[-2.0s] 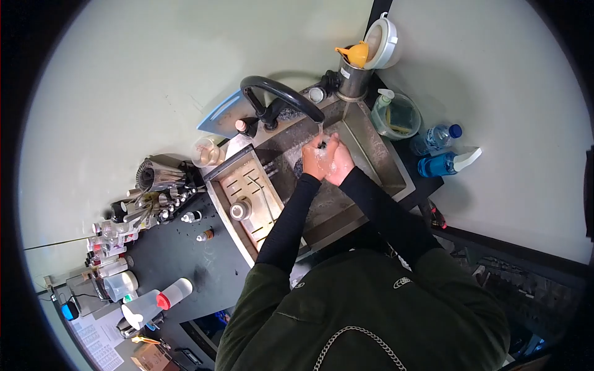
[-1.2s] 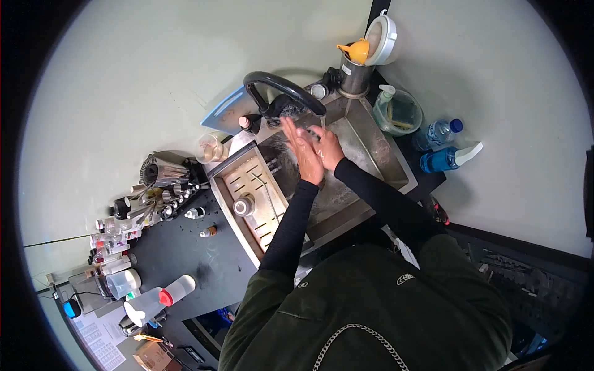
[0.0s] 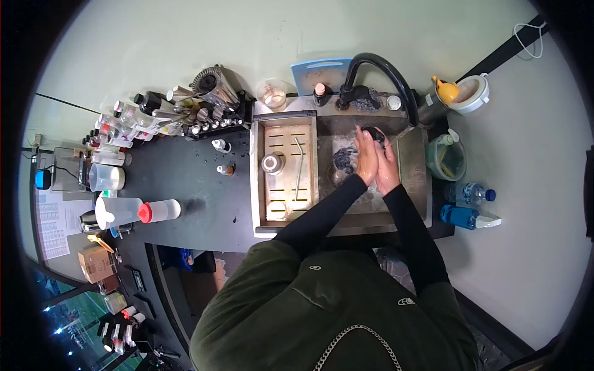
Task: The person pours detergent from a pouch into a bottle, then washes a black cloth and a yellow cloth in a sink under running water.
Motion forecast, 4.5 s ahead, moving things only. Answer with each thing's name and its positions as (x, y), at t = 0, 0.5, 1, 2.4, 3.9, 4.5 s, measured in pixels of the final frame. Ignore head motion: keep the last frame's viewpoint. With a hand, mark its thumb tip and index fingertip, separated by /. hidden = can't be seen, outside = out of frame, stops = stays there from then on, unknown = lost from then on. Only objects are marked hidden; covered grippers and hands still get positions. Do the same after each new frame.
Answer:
black cloth: (375, 135) (380, 154) (390, 154) (376, 141) (389, 147) (392, 138)
left hand: (367, 134)/(358, 129) (392, 159)/(384, 136) (398, 158)/(395, 155) (378, 134)/(374, 131) (374, 142)/(380, 145) (386, 137)/(382, 123)
right hand: (380, 143)/(377, 131) (391, 138)/(375, 139) (400, 145)/(382, 144) (388, 141)/(372, 136) (388, 142)/(382, 135) (392, 137)/(376, 131)

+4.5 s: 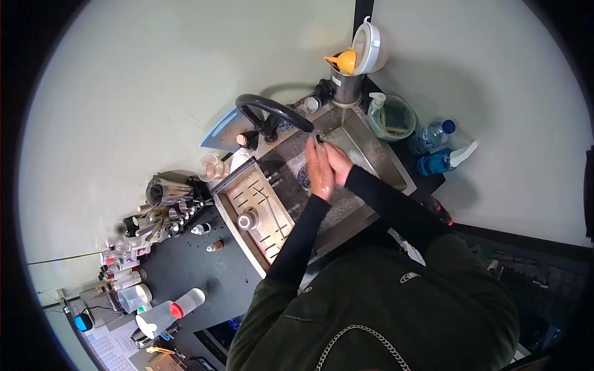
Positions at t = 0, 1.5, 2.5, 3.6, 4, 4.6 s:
black cloth: (320, 141) (311, 157) (324, 160) (318, 146) (325, 174) hidden
left hand: (313, 146)/(305, 134) (298, 152)/(299, 143) (313, 155)/(316, 156) (309, 144)/(315, 152) (324, 192)/(314, 149) (325, 157)/(320, 159)
right hand: (319, 141)/(303, 144) (319, 151)/(308, 153) (321, 152)/(313, 147) (317, 152)/(317, 141) (318, 159)/(310, 162) (323, 172)/(316, 159)

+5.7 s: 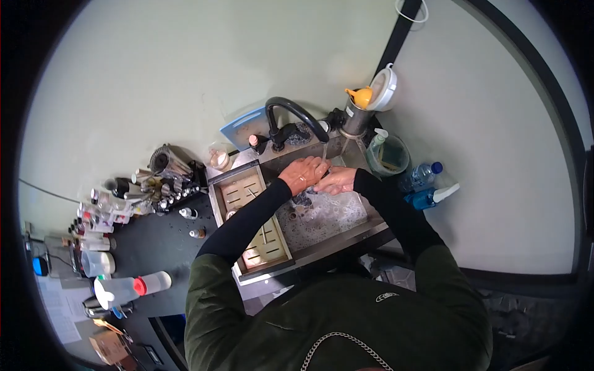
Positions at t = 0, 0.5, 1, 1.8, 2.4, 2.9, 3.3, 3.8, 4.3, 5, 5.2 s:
black cloth: (325, 174) (321, 169) (320, 167) (325, 182) (321, 164) (325, 167) (319, 169) (318, 159) (330, 172) (318, 180) (319, 177)
left hand: (316, 177)/(326, 162) (316, 165)/(315, 161) (324, 182)/(309, 160) (313, 175)/(318, 166) (316, 182)/(315, 165) (322, 180)/(312, 146) (311, 170)/(314, 161) (311, 167)/(304, 153) (323, 190)/(330, 160) (317, 185)/(317, 175) (321, 188)/(320, 172)
right hand: (316, 186)/(319, 185) (318, 181)/(326, 175) (320, 168)/(323, 156) (314, 187)/(316, 187) (319, 180)/(324, 165) (318, 179)/(317, 180) (312, 186)/(320, 183) (318, 170)/(319, 154) (323, 182)/(323, 183) (324, 186)/(326, 180) (322, 187)/(318, 164)

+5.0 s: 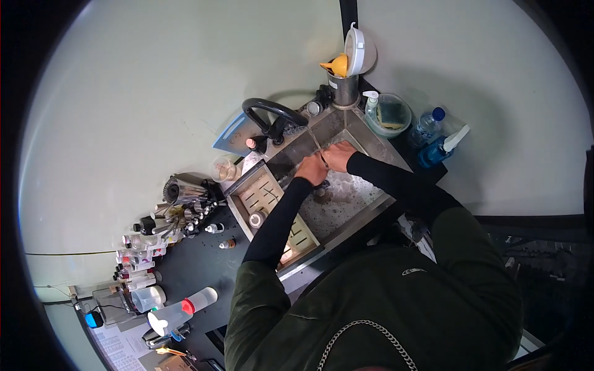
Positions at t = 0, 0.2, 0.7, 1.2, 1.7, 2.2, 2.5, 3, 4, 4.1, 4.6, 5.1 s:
black cloth: (324, 161) (322, 158) (324, 144) (326, 163) (318, 142) (326, 161) (330, 162) hidden hidden hidden hidden (375, 160)
left hand: (325, 166)/(322, 157) (326, 169)/(321, 154) (324, 162)/(311, 146) (313, 159)/(318, 142) (319, 153)/(317, 149) (325, 175)/(317, 155) (320, 169)/(324, 152) (322, 156)/(319, 146) (345, 181)/(344, 180) (353, 178)/(352, 174) (376, 183)/(368, 173) (370, 166)/(359, 154)
right hand: (331, 165)/(332, 158) (328, 168)/(318, 146) (320, 149)/(315, 134) (316, 171)/(318, 167) (321, 161)/(316, 138) (328, 171)/(322, 161) (327, 162)/(324, 162) (323, 169)/(319, 160) (345, 191)/(340, 178) (350, 188)/(341, 171) (378, 196)/(365, 168) (372, 181)/(373, 156)

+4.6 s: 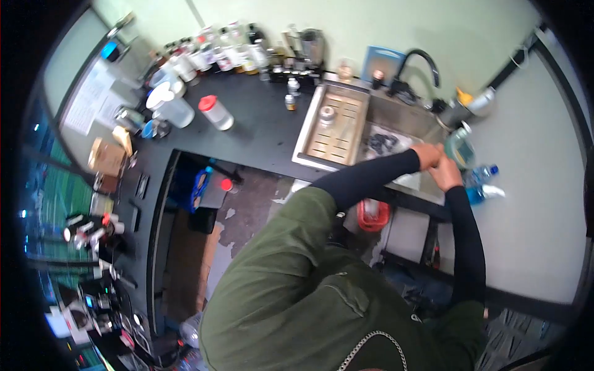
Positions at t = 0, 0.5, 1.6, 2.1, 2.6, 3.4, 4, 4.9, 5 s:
black cloth: hidden (454, 137) (454, 204) (433, 224) (413, 217) (404, 198) stops
yellow and gray cloth: (382, 143) (382, 143) (382, 143) (382, 143) (382, 143) (389, 138) (409, 145) (419, 126) (420, 123)
left hand: (434, 163)/(435, 153) (454, 134)/(455, 123) (463, 202)/(464, 191) (431, 208)/(428, 200) (407, 205)/(405, 197) (393, 153)/(391, 136) (405, 134)/(406, 143) (419, 123)/(409, 117) (423, 125)/(414, 120)
right hand: (430, 168)/(439, 145) (448, 143)/(457, 134) (496, 214)/(490, 205) (469, 234)/(470, 228) (450, 212)/(454, 211) (423, 194)/(435, 187) (418, 153)/(417, 154) (416, 129)/(407, 124) (417, 129)/(407, 124)

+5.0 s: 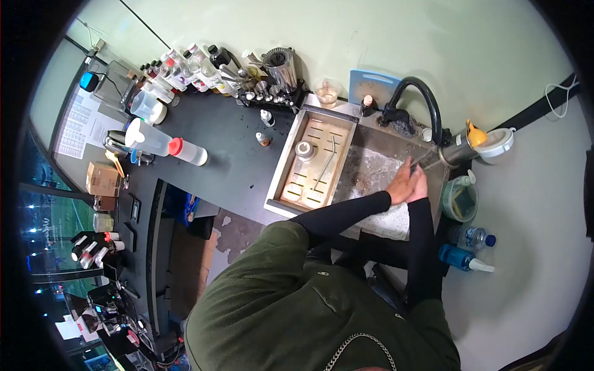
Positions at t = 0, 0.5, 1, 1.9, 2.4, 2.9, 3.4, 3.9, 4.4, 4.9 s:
yellow and gray cloth: (413, 169) (403, 174) (399, 160) (408, 176) (408, 163) (397, 170) (416, 166) (404, 167) (398, 167) (391, 166)
left hand: (416, 171)/(409, 159) (406, 163)/(403, 167) (399, 156)/(392, 159) (408, 177)/(404, 171) (404, 160)/(408, 160) (393, 148)/(403, 149) (416, 164)/(415, 159) (413, 172)/(406, 174) (411, 180)/(407, 162) (383, 151)/(390, 156)
right hand: (412, 168)/(400, 160) (412, 170)/(399, 163) (409, 168)/(401, 162) (412, 180)/(402, 170) (406, 164)/(407, 159) (411, 160)/(397, 156) (423, 166)/(409, 156) (414, 175)/(403, 165) (415, 171)/(404, 161) (386, 167)/(391, 160)

